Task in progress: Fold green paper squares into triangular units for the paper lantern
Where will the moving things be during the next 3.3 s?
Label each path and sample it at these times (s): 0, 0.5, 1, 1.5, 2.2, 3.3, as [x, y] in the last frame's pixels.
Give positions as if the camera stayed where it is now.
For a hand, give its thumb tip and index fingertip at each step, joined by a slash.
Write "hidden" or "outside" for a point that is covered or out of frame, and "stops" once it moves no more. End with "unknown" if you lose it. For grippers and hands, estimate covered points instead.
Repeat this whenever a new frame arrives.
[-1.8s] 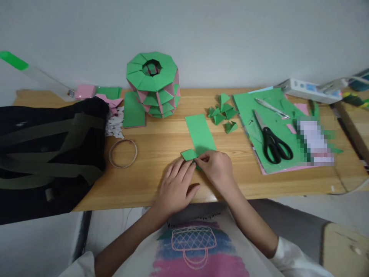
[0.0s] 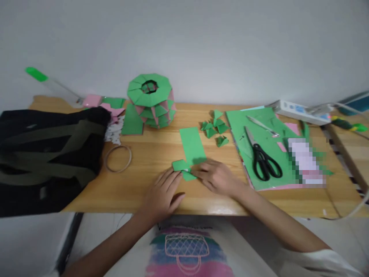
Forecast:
folded green paper unit: [183, 168] [178, 166] [182, 126] [182, 108] [176, 109] [179, 115]
small white tape backing strip: [187, 170] [183, 166] [186, 147] [193, 108] [186, 107] [181, 124]
left hand: [181, 192]/[183, 175] [167, 175]/[165, 154] [189, 124]/[185, 131] [177, 114]/[189, 78] [171, 119]/[185, 95] [177, 120]/[194, 92]
right hand: [197, 177]/[190, 174] [199, 172]/[192, 170] [203, 144]/[189, 132] [210, 122]/[197, 113] [194, 123]/[186, 116] [192, 127]/[183, 120]

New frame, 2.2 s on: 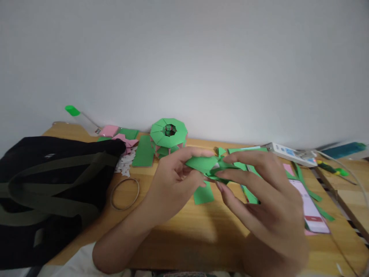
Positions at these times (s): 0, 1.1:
folded green paper unit: [206, 166] [211, 173]
small white tape backing strip: [216, 166] [213, 182]
left hand: [201, 173]/[215, 157] [209, 177]/[224, 159]

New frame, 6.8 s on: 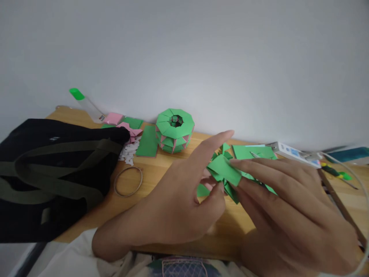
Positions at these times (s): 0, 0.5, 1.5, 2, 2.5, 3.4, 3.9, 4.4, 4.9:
folded green paper unit: [225, 172] [222, 168] [226, 170] [225, 168] [213, 184] [124, 215] [192, 162] [241, 170] [238, 167]
right hand: [241, 189]/[231, 184] [231, 179]/[226, 179] [236, 176]/[233, 180] [244, 175]/[243, 180] [276, 164]/[286, 155] [122, 146]/[127, 142] [228, 165]/[225, 161] [258, 167]/[263, 160] [243, 160]/[248, 159]

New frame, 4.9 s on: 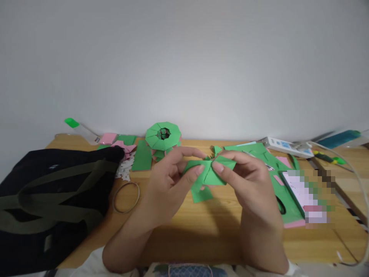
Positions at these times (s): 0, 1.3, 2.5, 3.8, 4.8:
folded green paper unit: [209, 172] [204, 161] [204, 174] [203, 168] [203, 174]
left hand: [206, 167]/[205, 158] [201, 159]/[199, 158] [210, 174]/[209, 170] [203, 164]/[198, 167] [199, 161]/[196, 175]
right hand: [214, 164]/[216, 163] [214, 163]/[212, 160] [213, 167]/[210, 165] [202, 171]/[213, 179] [201, 186]/[217, 191]

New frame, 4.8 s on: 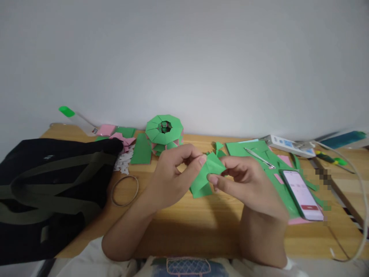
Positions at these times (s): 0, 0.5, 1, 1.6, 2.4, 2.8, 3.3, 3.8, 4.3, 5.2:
folded green paper unit: [208, 171] [211, 171] [204, 189] [213, 158] [210, 165] [215, 158] [216, 158] [204, 147] [214, 173] [205, 152]
left hand: [204, 157]/[200, 172] [206, 159]/[194, 179] [211, 170]/[189, 185] [211, 160]/[204, 166] [207, 157]/[204, 176] [214, 163]/[208, 178] [214, 166]/[208, 185] [201, 148]/[195, 160] [212, 160]/[210, 160] [202, 153]/[197, 151]
right hand: [205, 183]/[222, 189] [211, 179]/[223, 188] [208, 191]/[224, 198] [218, 153]/[218, 160] [216, 162]/[224, 175] [221, 157]/[225, 167] [220, 156]/[224, 165] [215, 162]/[214, 151] [226, 161]/[218, 165] [225, 157]/[221, 146]

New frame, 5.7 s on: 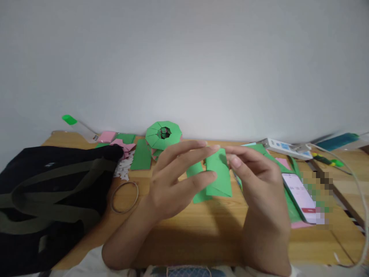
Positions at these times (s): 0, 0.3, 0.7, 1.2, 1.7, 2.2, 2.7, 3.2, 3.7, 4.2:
folded green paper unit: [218, 173] [221, 163] [210, 166] [217, 173] [209, 172] [204, 162] [203, 152] [198, 150] [206, 159] [211, 163]
left hand: [208, 170]/[226, 182] [201, 164]/[219, 164] [200, 159]/[200, 154] [210, 164]/[206, 148] [206, 171]/[205, 151] [203, 167]/[203, 148] [206, 156]/[198, 144] [205, 152]/[202, 154] [197, 158]/[201, 161] [204, 168]/[210, 155]
right hand: [228, 157]/[224, 152] [225, 158]/[233, 150] [213, 180]/[220, 142] [227, 178]/[215, 167] [215, 181]/[208, 181] [206, 171]/[207, 149] [203, 160]/[208, 148] [201, 158]/[205, 165] [209, 163]/[204, 159] [220, 168]/[216, 167]

